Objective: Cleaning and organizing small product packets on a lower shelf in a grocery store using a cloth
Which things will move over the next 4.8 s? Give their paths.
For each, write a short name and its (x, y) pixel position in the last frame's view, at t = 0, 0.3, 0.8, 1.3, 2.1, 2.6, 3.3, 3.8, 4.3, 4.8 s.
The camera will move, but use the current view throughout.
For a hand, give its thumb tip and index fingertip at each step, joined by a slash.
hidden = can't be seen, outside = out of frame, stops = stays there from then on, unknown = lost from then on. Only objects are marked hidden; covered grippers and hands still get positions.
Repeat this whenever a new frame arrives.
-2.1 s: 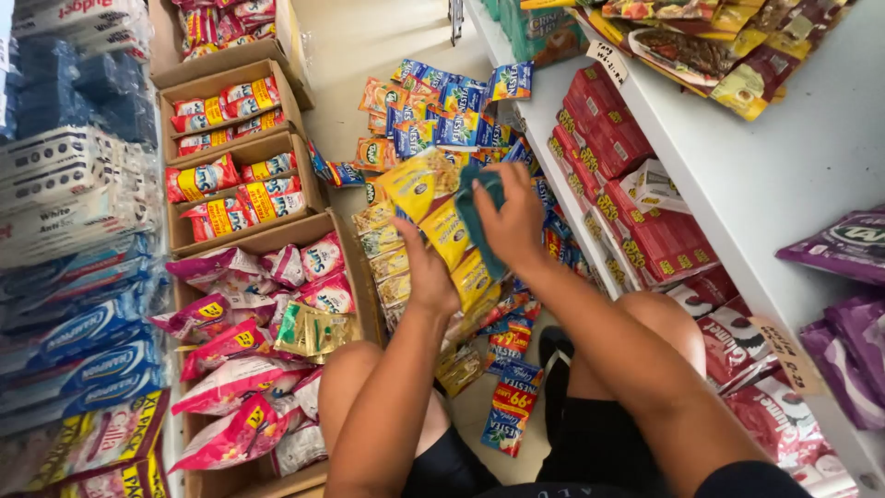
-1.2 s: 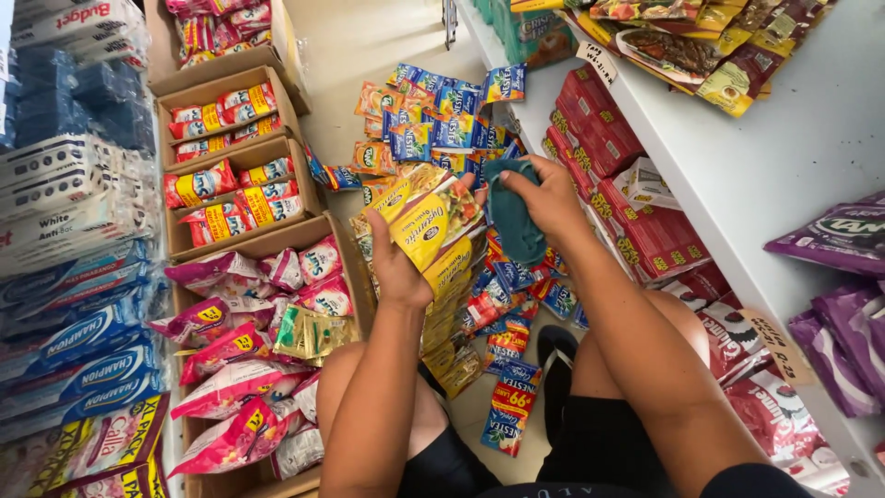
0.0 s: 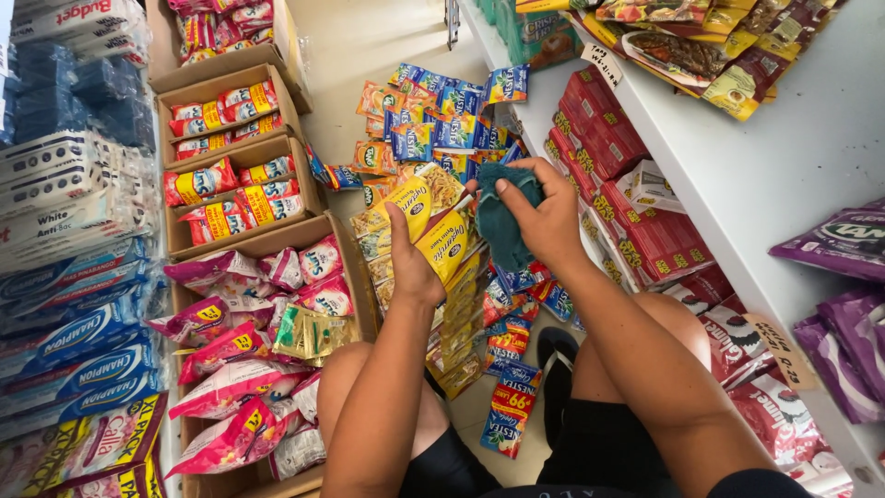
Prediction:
teal cleaning cloth: (503, 216) (502, 217) (502, 217) (462, 243) (483, 205) (497, 203) (531, 232) (537, 199) (550, 195) (529, 241)
yellow and maroon sauce sachet strip: (440, 235) (440, 235) (443, 235) (450, 228) (468, 254) (472, 250) (464, 233) (488, 203) (491, 192) (419, 221)
left hand: (385, 198)/(434, 181) (387, 205)/(430, 188) (389, 209)/(435, 193) (397, 208)/(459, 197) (421, 212)/(489, 206) (455, 225)/(489, 226) (469, 228)/(464, 206) (440, 205)/(458, 243) (437, 202)/(516, 241) (319, 197)/(391, 167)
right hand: (494, 186)/(498, 172) (492, 190)/(495, 176) (495, 189)/(498, 173) (450, 230)/(454, 211) (480, 187)/(484, 173) (490, 185)/(498, 167) (516, 197)/(510, 185) (547, 158)/(547, 158) (568, 147)/(567, 144) (501, 231)/(482, 191)

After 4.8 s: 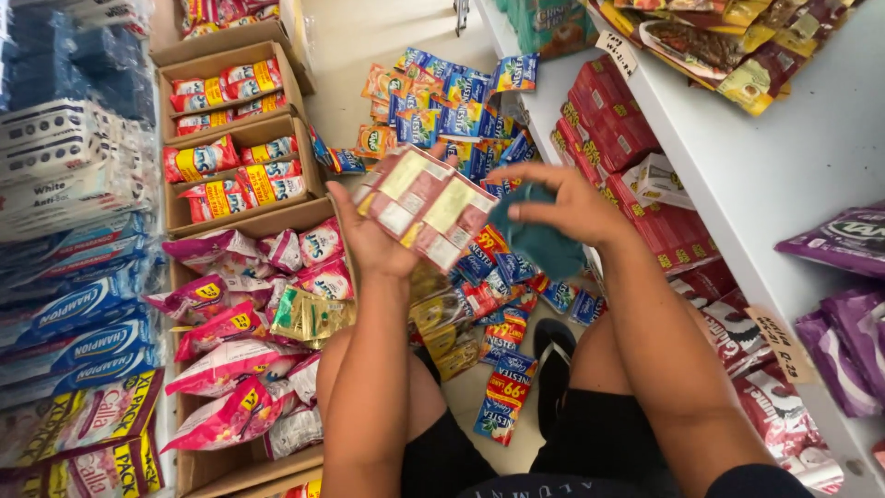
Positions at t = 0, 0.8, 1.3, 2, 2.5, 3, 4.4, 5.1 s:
teal cleaning cloth: (536, 232) (463, 206) (523, 190) (523, 209) (512, 237) (448, 246) (512, 227) (501, 240)
yellow and maroon sauce sachet strip: (426, 208) (423, 218) (453, 229) (462, 218) (398, 214) (428, 207) (468, 235) (399, 203)
left hand: (324, 179)/(398, 151) (363, 194)/(433, 202) (361, 198)/(439, 174) (373, 204)/(434, 207) (281, 220)/(379, 146) (356, 211)/(434, 177) (407, 191)/(479, 193) (284, 208)/(377, 138)
right hand: (509, 220)/(490, 179) (420, 254)/(399, 218) (530, 149)/(529, 135) (512, 181)/(502, 163) (489, 223)/(473, 199) (420, 234)/(429, 218) (494, 191)/(488, 188) (483, 216)/(465, 197)

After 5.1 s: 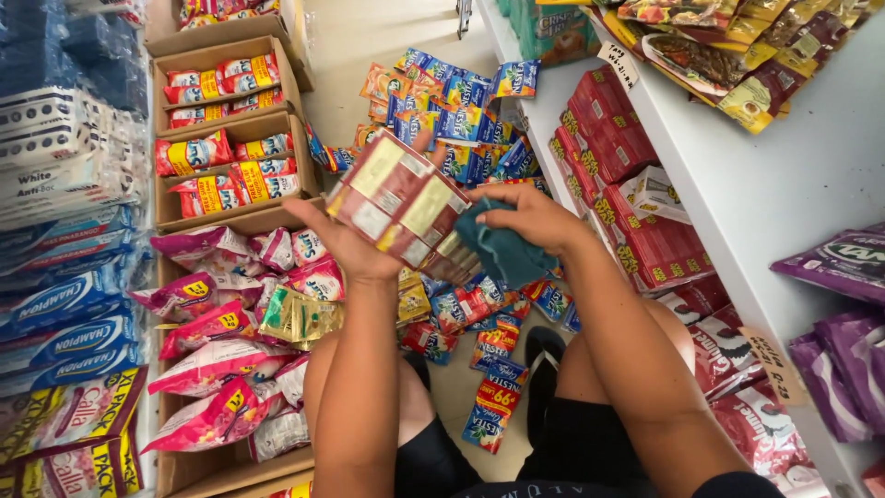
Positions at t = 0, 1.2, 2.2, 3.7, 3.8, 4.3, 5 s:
teal cleaning cloth: (501, 245) (519, 194) (531, 241) (541, 215) (532, 221) (530, 247) (464, 197)
yellow and maroon sauce sachet strip: (401, 202) (477, 240) (456, 226) (457, 200) (467, 203) (445, 205) (434, 192)
left hand: (284, 201)/(383, 135) (405, 204)/(487, 208) (347, 206)/(408, 198) (376, 203)/(445, 155) (386, 201)/(464, 160) (339, 190)/(433, 160) (407, 199)/(473, 181)
right hand: (484, 220)/(467, 200) (504, 172)/(512, 170) (511, 233)/(498, 219) (531, 170)/(509, 162) (511, 181)/(505, 158) (504, 228)/(483, 196) (455, 186)/(464, 176)

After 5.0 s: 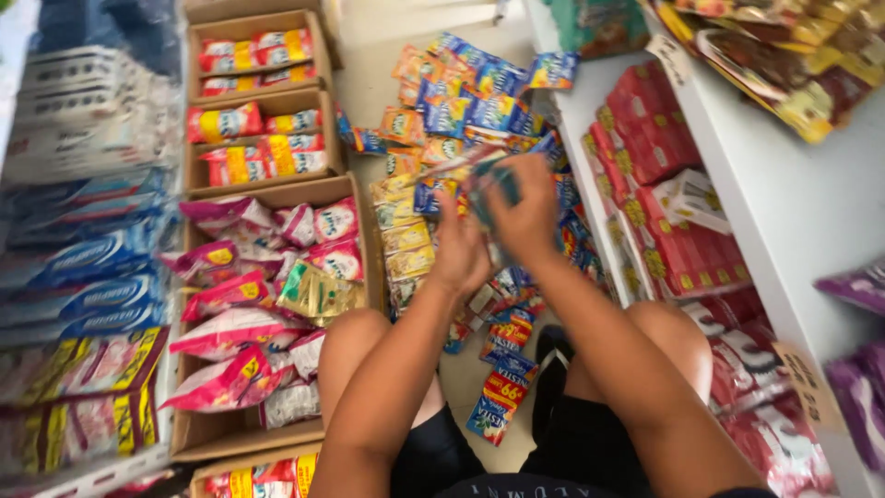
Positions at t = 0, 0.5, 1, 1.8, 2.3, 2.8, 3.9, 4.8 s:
teal cleaning cloth: (492, 194) (550, 191) (559, 220) (528, 184) (560, 186) (521, 200) hidden hidden
yellow and maroon sauce sachet strip: (463, 187) (504, 222) (487, 210) (505, 219) (505, 203) (511, 273) (537, 184) (526, 230)
left hand: (436, 192)/(503, 178) (465, 202)/(511, 183) (408, 188)/(475, 178) (446, 193)/(526, 190) (485, 183)/(491, 183) (514, 260)/(527, 247) (528, 249)/(525, 159) (534, 263)/(524, 244)
right hand: (484, 182)/(494, 172) (534, 160)/(563, 149) (548, 196)/(536, 174) (533, 160)/(539, 150) (563, 157)/(569, 155) (507, 186)/(517, 159) (558, 181)/(561, 158) (523, 226)/(509, 218)

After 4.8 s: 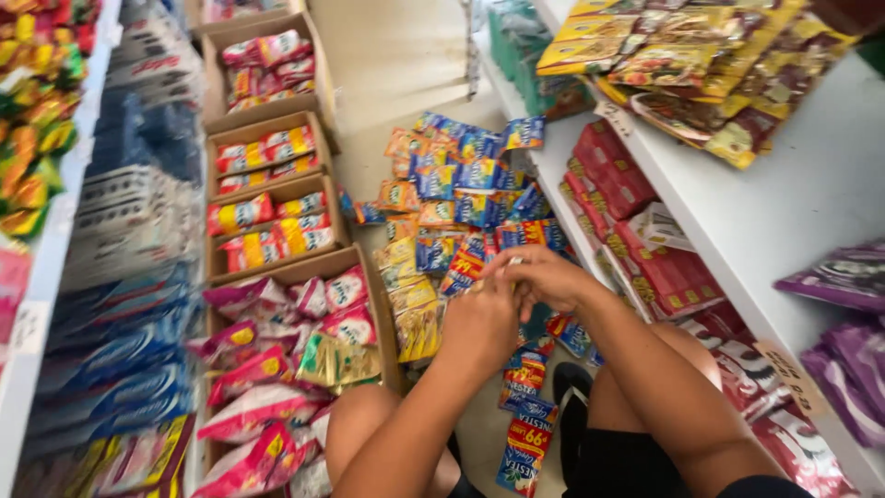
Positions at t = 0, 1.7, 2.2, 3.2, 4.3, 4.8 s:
left hand: (517, 306)/(504, 290) (336, 209)/(340, 209) (329, 205)/(330, 204) (346, 212)/(350, 210) stops
right hand: (502, 272)/(489, 267) (532, 133)/(523, 132) (451, 333)/(458, 342) (433, 335)/(436, 343) (422, 322)/(416, 325) (421, 319)/(414, 321)

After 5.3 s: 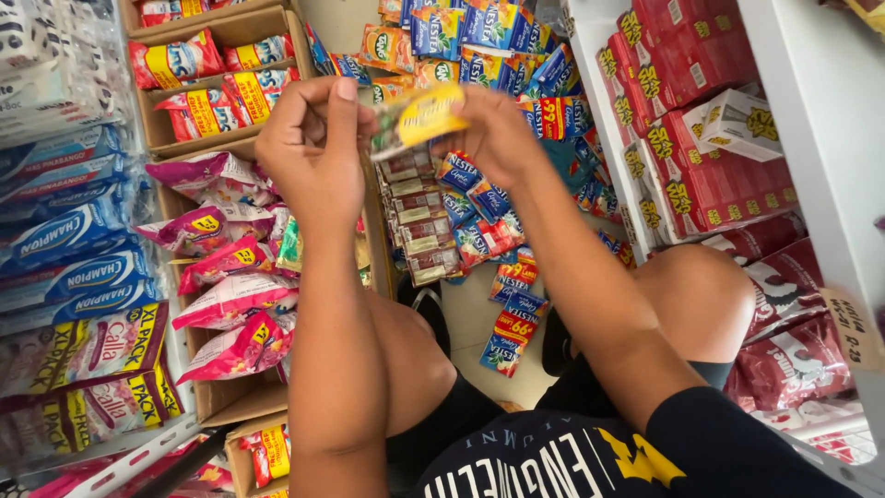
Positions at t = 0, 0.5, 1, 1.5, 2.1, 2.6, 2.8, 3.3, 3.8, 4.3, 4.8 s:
teal cleaning cloth: (548, 180) (548, 180) (548, 180) (540, 166) (590, 34) (509, 134) (492, 162) (561, 100) (575, 134) (548, 169) (549, 174)
yellow and maroon sauce sachet strip: (419, 122) (475, 81) (444, 118) (415, 93) (415, 98) (538, 156) (570, 112) (565, 167) (569, 155) (493, 164) (439, 160)
left hand: (346, 89)/(352, 86) (345, 91)/(454, 123) (378, 109)/(374, 90) (355, 87)/(374, 57) (282, 62)/(380, 22) (377, 123)/(498, 114) (373, 116)/(488, 101) (343, 124)/(454, 91) (378, 94)/(439, 136) (258, 105)/(370, 30) (235, 118)/(369, 33)
right hand: (456, 109)/(437, 97) (523, 55)/(499, 36) (527, 115)/(525, 114) (525, 198)/(528, 170) (591, 33)/outside (513, 127)/(497, 78) (485, 173)/(472, 118) (571, 61)/(565, 79) (537, 111)/(548, 94) (512, 178)/(517, 165) (519, 184)/(518, 167)

